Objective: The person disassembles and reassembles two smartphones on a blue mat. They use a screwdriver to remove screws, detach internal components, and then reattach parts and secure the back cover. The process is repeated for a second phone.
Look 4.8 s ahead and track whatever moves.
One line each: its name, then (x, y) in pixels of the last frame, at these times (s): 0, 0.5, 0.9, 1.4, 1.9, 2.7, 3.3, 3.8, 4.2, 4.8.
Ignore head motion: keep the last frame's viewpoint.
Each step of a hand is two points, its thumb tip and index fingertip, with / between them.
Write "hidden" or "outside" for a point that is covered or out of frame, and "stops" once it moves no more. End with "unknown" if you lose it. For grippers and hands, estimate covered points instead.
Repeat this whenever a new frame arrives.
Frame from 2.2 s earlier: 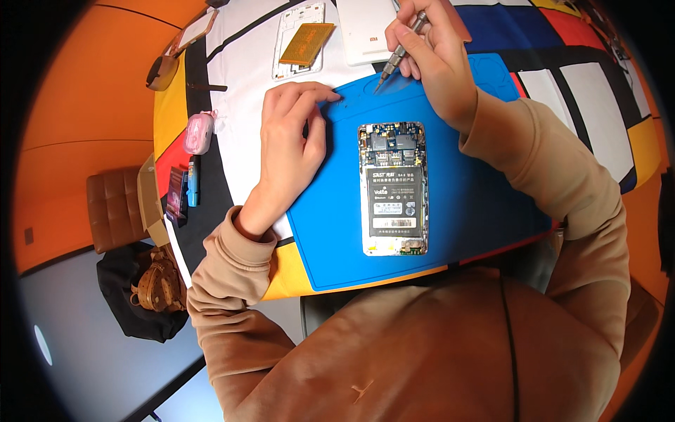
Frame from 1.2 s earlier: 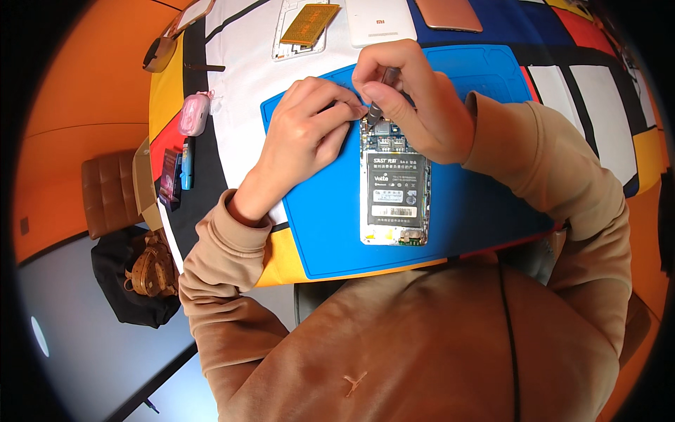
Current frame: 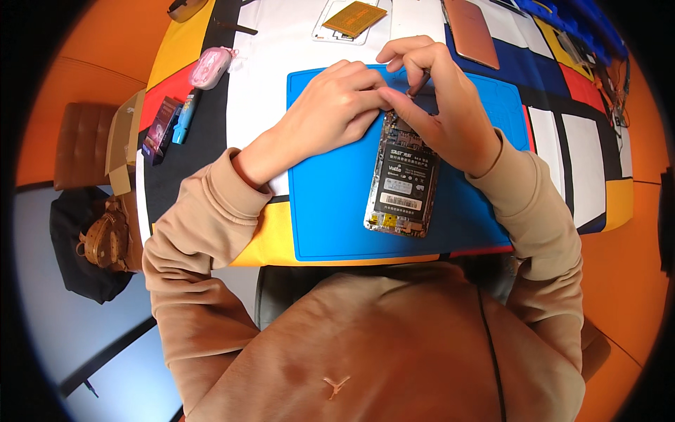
gray metal precision screwdriver: (415, 89) (416, 89) (420, 92) (422, 95) (444, 79) (441, 64) (432, 62) (419, 94) (413, 100) (412, 105)
left hand: (378, 109)/(384, 105) (378, 109)/(385, 104) (377, 106)/(384, 105) (375, 106)/(386, 105) (372, 120)/(382, 110) (368, 126)/(372, 114) (358, 78)/(351, 75) (358, 73)/(358, 65) (358, 76)/(365, 63) (360, 83)/(355, 73)
right hand: (395, 91)/(409, 80) (407, 91)/(415, 80) (412, 90)/(420, 73) (417, 96)/(424, 82) (439, 74)/(453, 54) (429, 55)/(449, 42) (429, 43)/(441, 38) (414, 76)/(409, 61) (407, 86)/(401, 70) (391, 107)/(404, 100)

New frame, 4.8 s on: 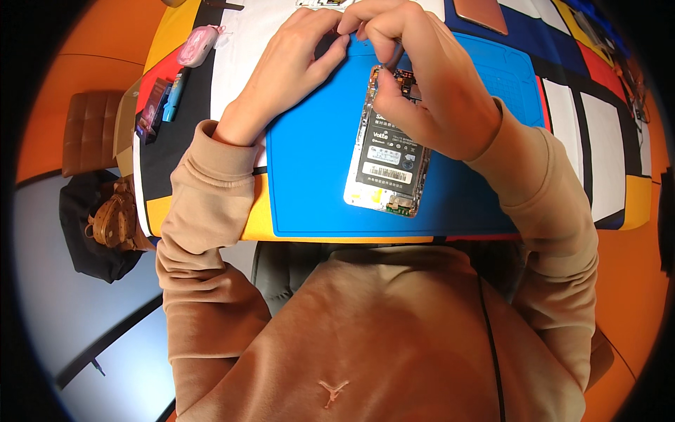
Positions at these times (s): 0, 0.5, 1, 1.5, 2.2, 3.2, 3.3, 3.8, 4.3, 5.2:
gray metal precision screwdriver: (392, 61) (392, 56) (393, 56) (396, 52) (406, 27) (427, 29) (427, 29) (422, 50) (403, 62) (396, 64)
left hand: (348, 48)/(342, 38) (336, 51)/(335, 34) (341, 49)/(341, 33) (339, 44)/(347, 30) (358, 59)/(359, 49) (381, 85)/(360, 78) (380, 83)/(361, 77) (368, 73)/(354, 70) (351, 52)/(354, 40) (351, 53)/(347, 48)
right hand: (371, 66)/(377, 54) (369, 62)/(381, 45) (373, 64)/(383, 40) (389, 64)/(383, 34) (403, 31)/(425, 4) (430, 9)/(448, 2) (429, 8)/(449, 1) (415, 24)/(424, 9) (395, 53)/(390, 42) (365, 69)/(373, 56)

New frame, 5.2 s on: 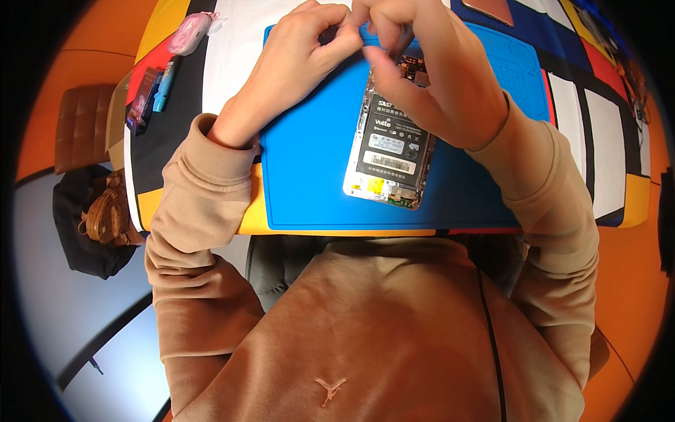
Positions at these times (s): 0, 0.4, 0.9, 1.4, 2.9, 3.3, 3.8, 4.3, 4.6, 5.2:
gray metal precision screwdriver: (400, 47) (400, 49) (401, 40) (409, 33) outside (445, 5) (487, 96) (477, 118) (477, 116) (475, 109)
left hand: (350, 38)/(345, 33) (352, 49)/(333, 45) (358, 51)/(349, 43) (357, 38)/(346, 40) (343, 21)/(345, 22) (336, 20)/(338, 17) (314, 7)/(316, 3) outside outside outside
right hand: (366, 53)/(377, 37) (365, 56)/(374, 44) (381, 51)/(383, 20) (395, 48)/(403, 10) outside outside (452, 53)/(452, 46) (451, 73)/(456, 65) (449, 81)/(450, 73) (451, 90)/(450, 72)

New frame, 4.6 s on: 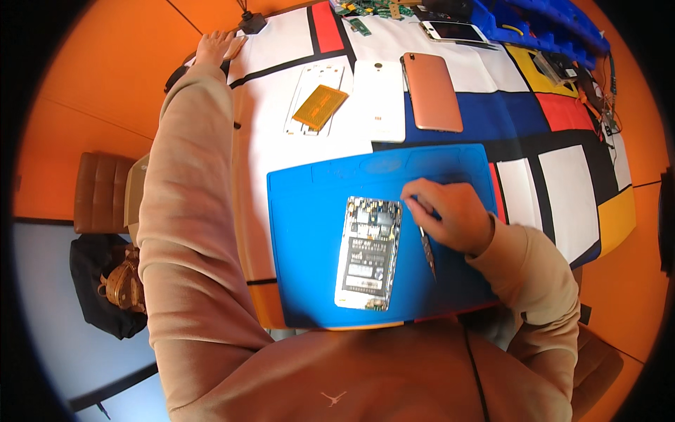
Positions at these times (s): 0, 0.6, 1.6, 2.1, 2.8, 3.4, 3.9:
gray metal precision screwdriver: (425, 238) (423, 234) (425, 239) (425, 240) (424, 236) (424, 237) (413, 214)
black-screen smartphone in a pink case: (226, 46) (233, 47) (239, 47) stops
left hand: (216, 50)/(230, 30) (226, 59)/(231, 39) (237, 28)/(249, 18) (221, 51)/(205, 61) (224, 47)/(203, 65) (250, 40)/(218, 56) (243, 41)/(215, 58)
right hand: (408, 204)/(409, 198) (411, 211)/(408, 198) (412, 209)/(407, 200) (412, 212)/(408, 203) (415, 215)/(411, 205) (418, 216)/(412, 204) (540, 137)/(550, 79)

